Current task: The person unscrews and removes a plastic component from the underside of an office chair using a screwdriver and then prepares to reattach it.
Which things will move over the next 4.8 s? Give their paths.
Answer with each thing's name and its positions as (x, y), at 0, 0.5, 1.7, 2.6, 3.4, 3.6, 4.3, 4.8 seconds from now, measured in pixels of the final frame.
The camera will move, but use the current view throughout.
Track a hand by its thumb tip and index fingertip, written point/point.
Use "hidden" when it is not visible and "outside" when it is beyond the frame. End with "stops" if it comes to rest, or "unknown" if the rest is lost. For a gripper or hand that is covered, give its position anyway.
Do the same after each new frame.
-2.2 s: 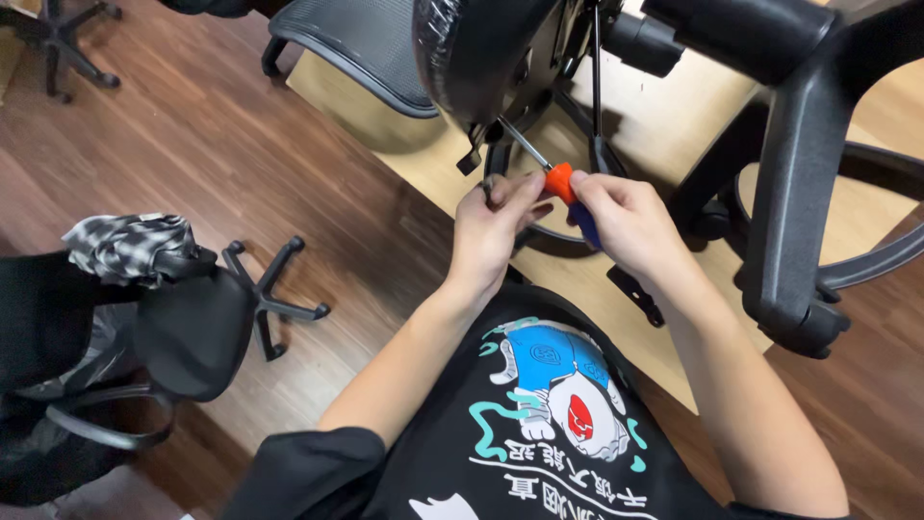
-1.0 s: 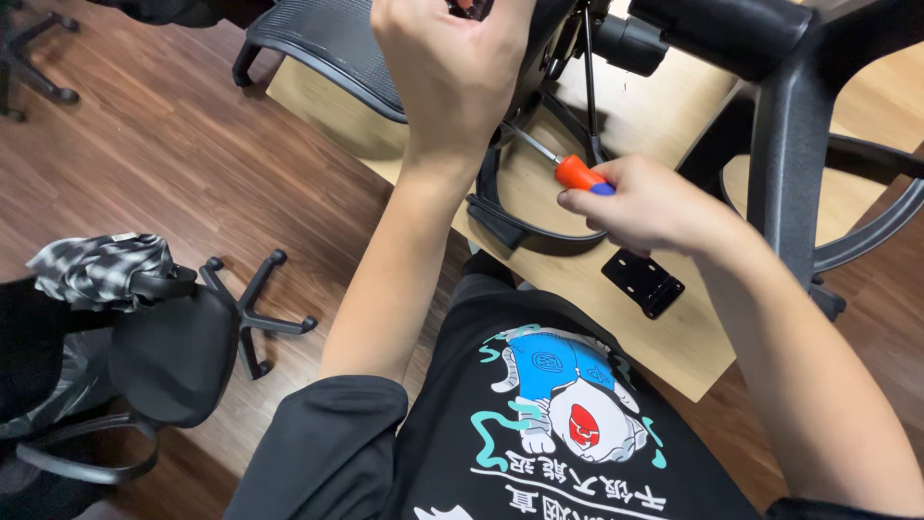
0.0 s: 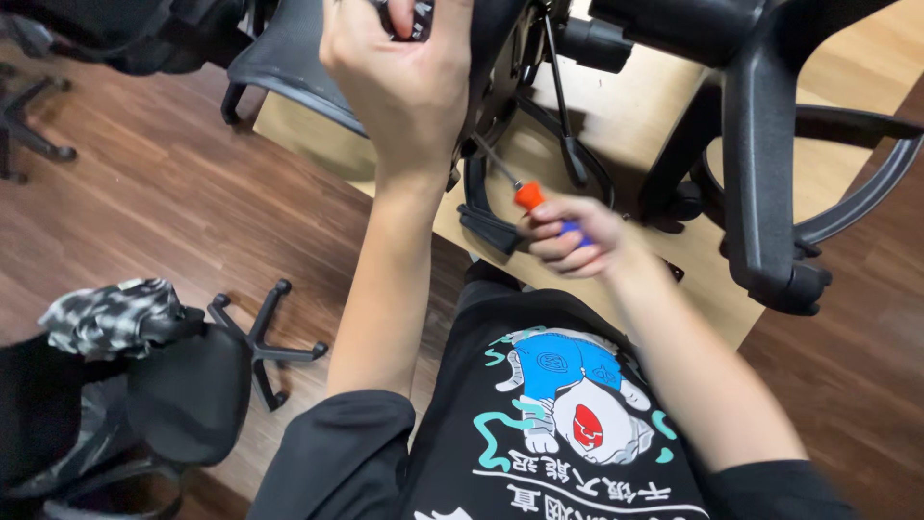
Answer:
orange and blue screwdriver: (531, 198) (548, 177) (533, 182) (556, 153) (557, 163) (559, 163) (535, 192) (534, 189)
left hand: outside/(406, 25) outside/(409, 61) outside/(391, 58) outside/(414, 13) outside/(417, 19) outside/(405, 50) (364, 96)/(367, 122) (399, 6)/(390, 37)
right hand: (518, 214)/(532, 234) (549, 202)/(576, 193) (535, 202)/(568, 192) (537, 173)/(589, 166) (534, 164)/(581, 206) (528, 179)/(591, 204) (521, 214)/(548, 231) (539, 208)/(566, 208)

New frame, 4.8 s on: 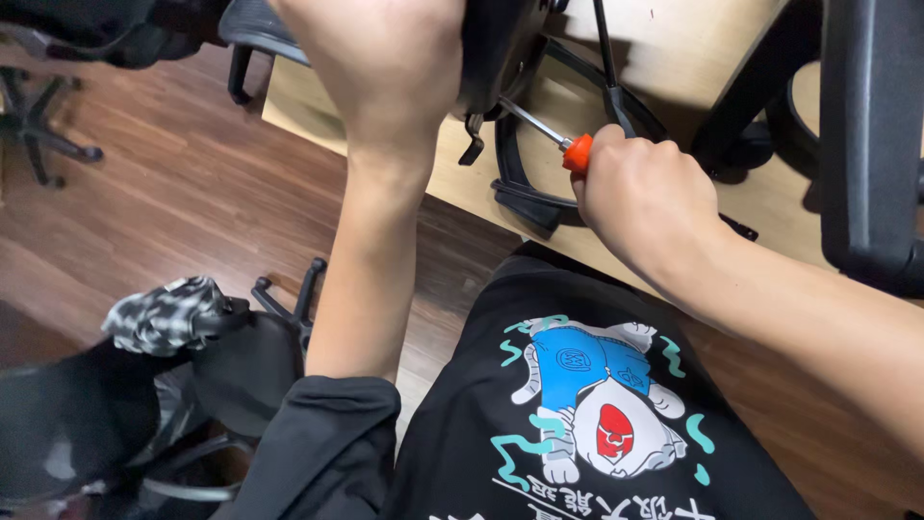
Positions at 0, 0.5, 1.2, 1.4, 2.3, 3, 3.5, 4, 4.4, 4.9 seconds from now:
orange and blue screwdriver: (579, 153) (583, 145) (584, 173) (593, 167) (618, 123) (626, 110) (625, 112) (621, 112) (613, 105) (620, 102)
left hand: outside/(386, 9) outside outside outside outside/(357, 16) outside outside outside outside outside/(389, 26)
right hand: (586, 175)/(619, 170) (588, 173)/(618, 161) (569, 216)/(609, 207) (567, 204)/(625, 218) (587, 134)/(639, 128) (591, 131)/(650, 112) (593, 134)/(643, 115) (585, 129)/(630, 132) (580, 122)/(644, 136) (617, 149)/(643, 135)

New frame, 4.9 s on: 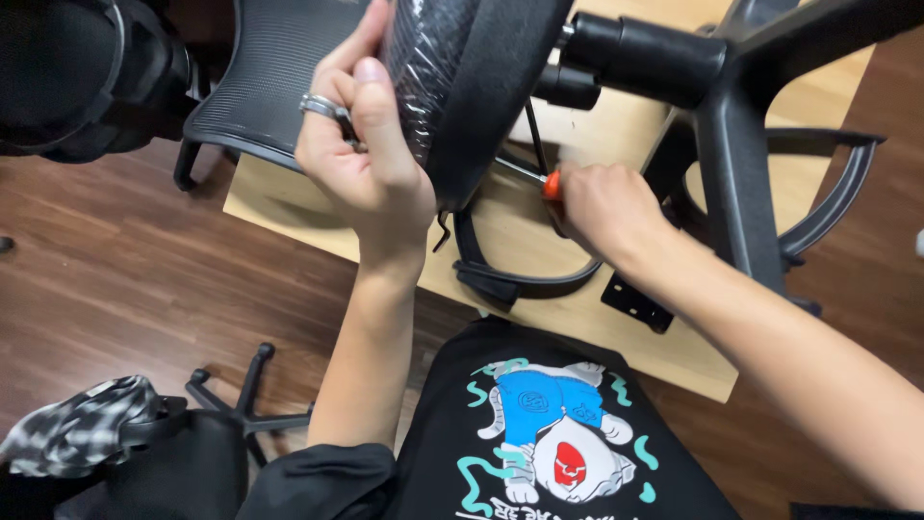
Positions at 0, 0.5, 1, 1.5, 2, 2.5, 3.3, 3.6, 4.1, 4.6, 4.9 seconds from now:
left hand: (363, 73)/(386, 135) (353, 76)/(394, 79) (361, 71)/(395, 116) (366, 74)/(393, 120) (346, 52)/(384, 49) (360, 181)/(379, 217) (505, 167)/(484, 204) (524, 274)/(471, 308) (519, 189)/(521, 190) (509, 158)/(478, 200) (506, 166)/(479, 196)
right hand: (555, 221)/(574, 210) (539, 218)/(564, 233) (556, 215)/(585, 214) (554, 208)/(576, 196) (574, 188)/(580, 187) (579, 170)/(582, 172) (543, 215)/(574, 232) (558, 225)/(574, 214) (554, 206)/(591, 198) (536, 206)/(580, 193) (553, 181)/(579, 185)

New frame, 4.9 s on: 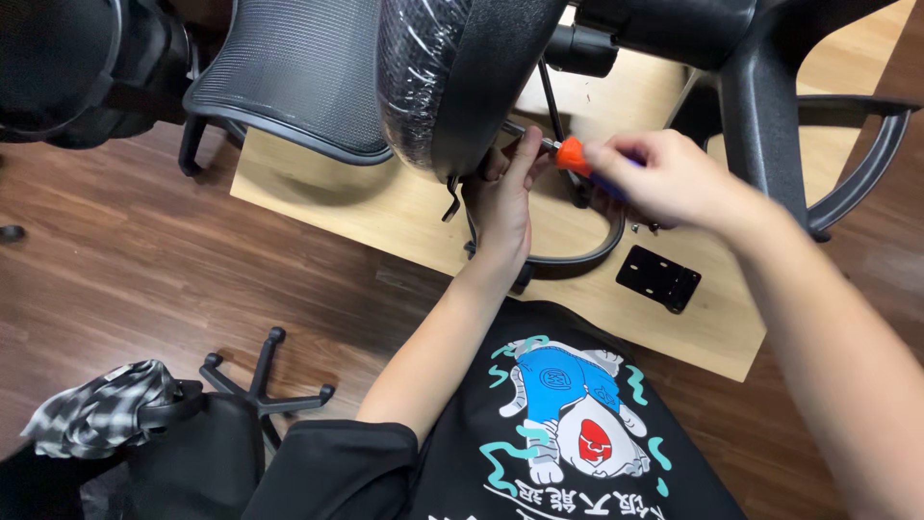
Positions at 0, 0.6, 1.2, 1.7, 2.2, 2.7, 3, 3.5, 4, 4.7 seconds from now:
orange and blue screwdriver: (575, 155) (570, 154) (558, 164) (569, 141) (574, 154) (573, 163) (604, 192) (627, 275) (613, 246) (570, 166)
left hand: (533, 141)/(503, 173) (531, 133)/(513, 147) (509, 143)/(520, 124) (495, 114)/(504, 107) (524, 119)/(531, 97) (495, 133)/(508, 117) (476, 146)/(474, 134) (458, 146)/(472, 128) (475, 151)/(482, 135) (473, 142)/(480, 135)
right hand: (583, 156)/(607, 160) (579, 158)/(605, 153) (582, 166)/(576, 154) (585, 159)/(588, 133) (593, 177)/(606, 157) (581, 191)/(601, 165) (608, 221)/(637, 204) (617, 296)/(650, 276) (611, 273)/(638, 249) (570, 189)/(596, 164)

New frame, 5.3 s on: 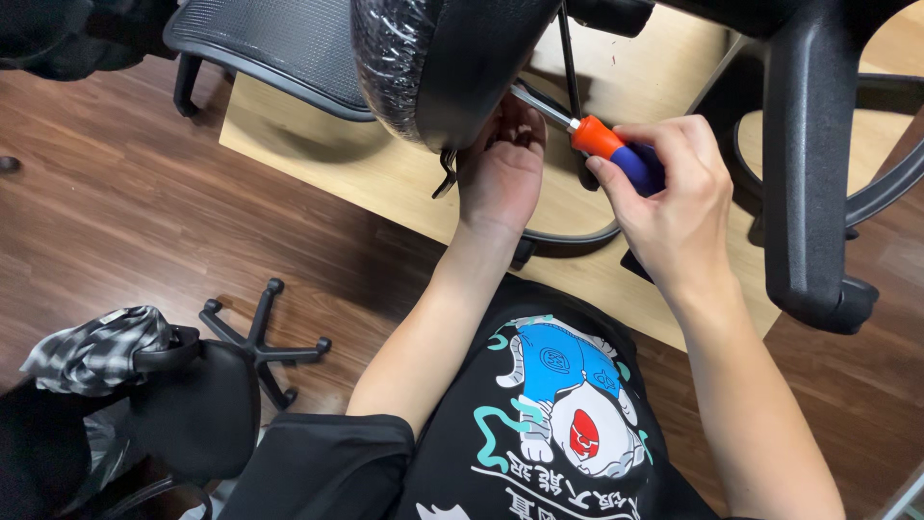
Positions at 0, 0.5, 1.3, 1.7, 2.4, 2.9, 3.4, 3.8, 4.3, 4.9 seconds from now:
orange and blue screwdriver: (595, 137) (600, 122) (581, 143) (581, 145) (591, 115) (585, 143) (589, 144) (588, 141) (581, 136) (580, 139)
left hand: (483, 110)/(495, 97) (481, 111)/(495, 97) (482, 102)/(499, 83) (481, 102)/(493, 82) (475, 98)/(489, 75) (467, 104)/(485, 85) (463, 106)/(486, 82) (468, 105)/(491, 83) stops
right hand: (594, 163)/(625, 136) (605, 156)/(630, 125) (589, 169)/(599, 144) (582, 165)/(595, 129) (603, 134)/(604, 122) (574, 162)/(593, 145) (587, 160)/(605, 135) (587, 156)/(600, 130) (588, 142)/(591, 135) (580, 155)/(600, 120)

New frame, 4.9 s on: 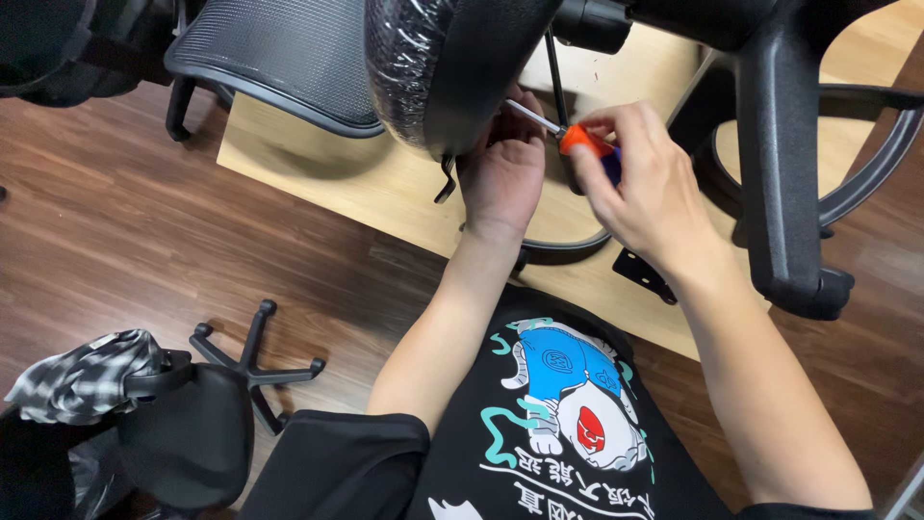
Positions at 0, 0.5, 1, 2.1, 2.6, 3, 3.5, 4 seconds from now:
orange and blue screwdriver: (579, 140) (582, 149) (576, 158) (587, 141) (598, 135) (587, 148) (581, 161) (605, 183)
right hand: (579, 156)/(597, 122) (579, 171)/(580, 136) (570, 164)/(585, 134) (578, 160)/(603, 128) (587, 150)/(611, 133) (583, 161)/(594, 122) (573, 173)/(572, 137) (585, 201)/(598, 148)

